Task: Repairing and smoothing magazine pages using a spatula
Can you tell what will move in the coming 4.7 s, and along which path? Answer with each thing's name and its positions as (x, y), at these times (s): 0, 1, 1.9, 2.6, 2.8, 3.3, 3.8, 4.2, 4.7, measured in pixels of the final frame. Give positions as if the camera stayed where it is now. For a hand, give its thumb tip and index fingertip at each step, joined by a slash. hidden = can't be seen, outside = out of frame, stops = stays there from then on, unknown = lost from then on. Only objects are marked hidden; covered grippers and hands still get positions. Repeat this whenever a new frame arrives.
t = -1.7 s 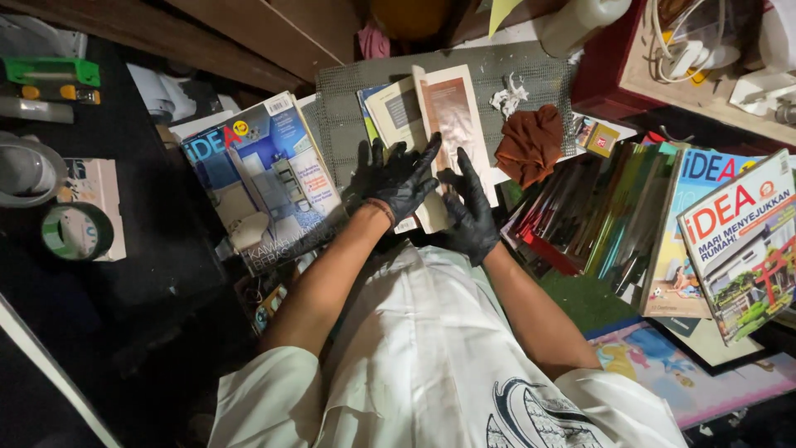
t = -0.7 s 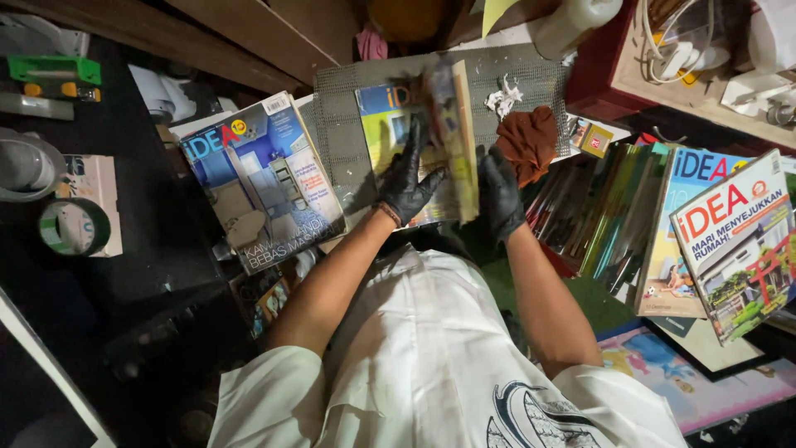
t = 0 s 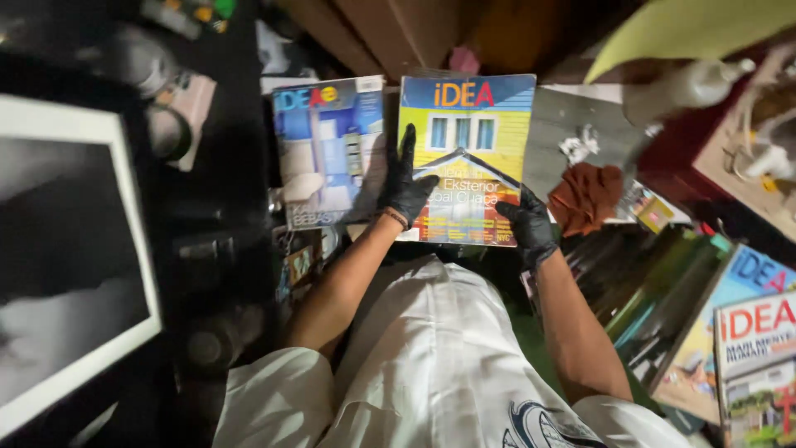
yellow and blue iDEA magazine: (463, 159) (364, 172) stops
white iDEA magazine with red title: (761, 373) (761, 373) outside (771, 348) (764, 349) (737, 309) (560, 211) (504, 167) (505, 174)
left hand: (430, 180)/(411, 131) (421, 207)/(392, 150) outside outside outside (784, 363)/outside (568, 229)/(583, 152) (508, 223)/(497, 141) (519, 203)/(499, 142)
right hand: (492, 208)/(504, 183) (435, 215)/(447, 160) outside outside outside outside (625, 247)/(650, 230) (504, 222)/(544, 172) (514, 205)/(538, 164)

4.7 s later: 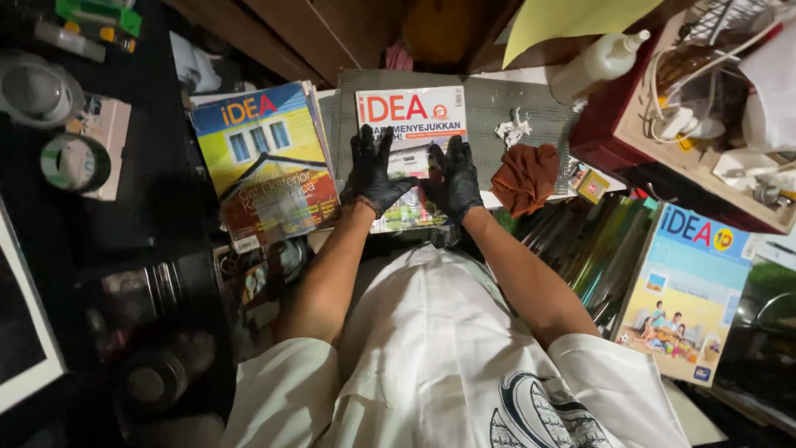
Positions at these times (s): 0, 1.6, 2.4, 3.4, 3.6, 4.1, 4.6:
brown cloth: (525, 178) (423, 129) (449, 132) (448, 179) (450, 138) (452, 107) (421, 155)
left hand: (418, 178)/(390, 128) (415, 195)/(390, 129) (406, 197)/(390, 133) (405, 201)/(390, 134) (403, 193)/(393, 133) (406, 199)/(392, 131) (412, 195)/(391, 133)
right hand: (421, 183)/(432, 143) (444, 115)/(434, 109) (428, 163)/(447, 123) (435, 221)/(440, 164) (457, 135)/(451, 137) (451, 113)/(448, 116) (421, 167)/(415, 135)

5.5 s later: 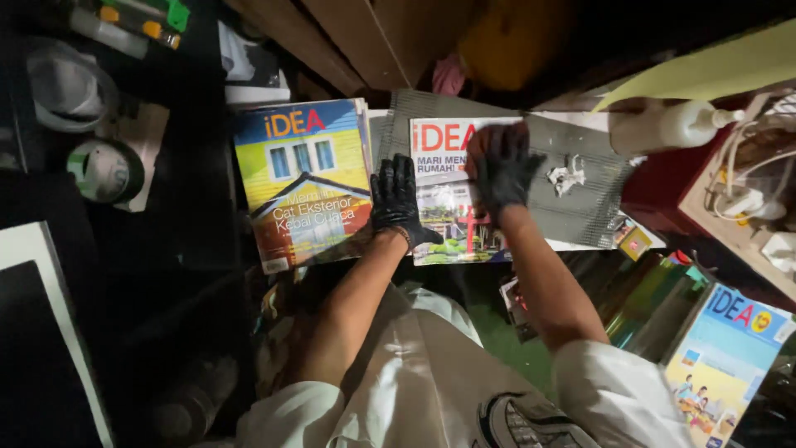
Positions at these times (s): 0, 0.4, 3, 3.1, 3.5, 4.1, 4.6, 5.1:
white iDEA magazine with red title: (464, 190) (470, 195) (473, 187) stops
brown cloth: (495, 149) (478, 163) (439, 239) (482, 239) (486, 237) (503, 220) (457, 229) (473, 156)
left hand: (439, 238)/(407, 160) (439, 239)/(409, 163) (434, 195)/(430, 138) (434, 196)/(429, 139) (437, 194)/(431, 138) (438, 195)/(434, 136) (431, 214)/(438, 140) (430, 212)/(431, 132)
right hand: (471, 165)/(484, 139) (460, 171)/(471, 141) (436, 250)/(444, 222) (484, 233)/(484, 215) (472, 247)/(489, 218) (488, 230)/(498, 204) (449, 250)/(449, 213) (457, 182)/(477, 150)

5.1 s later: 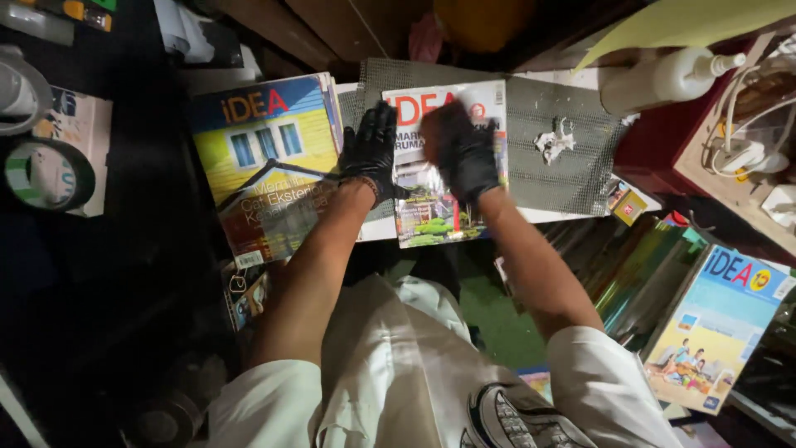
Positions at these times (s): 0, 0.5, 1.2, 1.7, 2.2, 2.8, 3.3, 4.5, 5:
brown cloth: (444, 131) (422, 109) (421, 124) (469, 103) (470, 175) (484, 147) (471, 175) (495, 207) (487, 206)
left hand: (403, 194)/(395, 110) (411, 189)/(384, 111) (401, 143)/(385, 107) (409, 193)/(404, 118) (401, 190)/(399, 121) (408, 185)/(401, 120) (405, 159)/(405, 123) (415, 185)/(404, 123) (416, 184)/(405, 118)
right hand: (429, 160)/(448, 124) (404, 126)/(409, 84) (393, 158)/(394, 118) (446, 120)/(462, 92) (453, 186)/(463, 153) (461, 175)/(478, 140) (441, 194)/(459, 162) (480, 211)/(486, 193) (454, 219)/(483, 191)

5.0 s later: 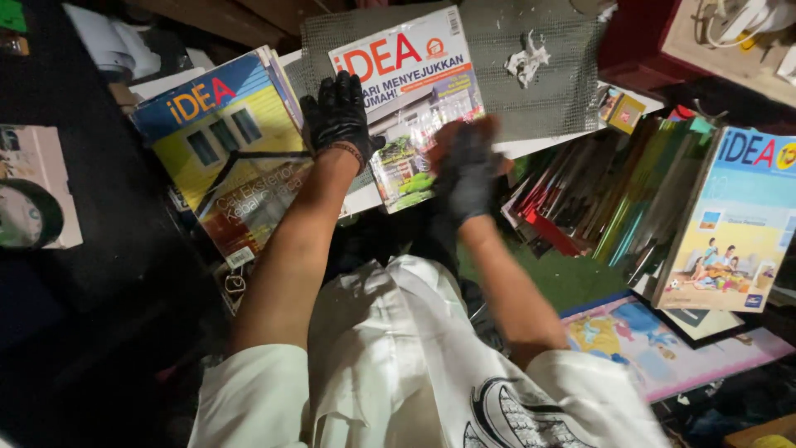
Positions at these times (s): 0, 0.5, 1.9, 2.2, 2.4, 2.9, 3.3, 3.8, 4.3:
white iDEA magazine with red title: (413, 107) (409, 105) (405, 105) (410, 104) (414, 101) (411, 100) (429, 113) (419, 101) (420, 103)
brown cloth: (460, 146) (448, 158) (406, 72) (377, 108) (367, 52) (374, 105) (380, 122) (448, 122) (442, 139)
left hand: (383, 142)/(351, 74) (377, 148)/(350, 76) (375, 149)/(345, 75) (373, 147)/(327, 65) (381, 144)/(325, 66) (375, 142)/(326, 68) (355, 106)/(354, 71) (371, 120)/(358, 60) (374, 126)/(357, 66)
right hand: (430, 168)/(452, 130) (434, 172)/(438, 135) (402, 102)/(394, 59) (374, 127)/(361, 88) (360, 87)/(355, 38) (373, 132)/(357, 99) (376, 141)/(359, 105) (429, 155)/(435, 116) (430, 158)/(435, 129)

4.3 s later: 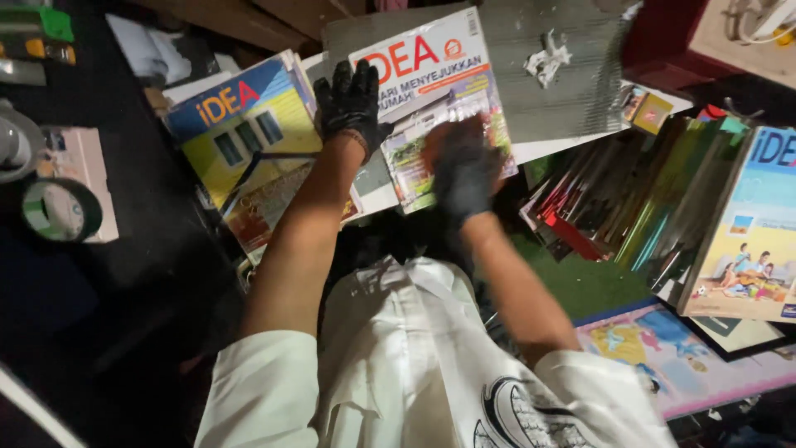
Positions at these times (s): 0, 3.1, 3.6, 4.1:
brown cloth: (454, 144) (405, 64) (464, 150) (487, 141)
left hand: (387, 130)/(372, 70) (318, 74)/(321, 45) (400, 129)/(371, 60) (394, 131)/(362, 61)
right hand: (441, 162)/(447, 134) (381, 99)/(377, 54) (457, 177)/(454, 144) (458, 168)/(474, 133)

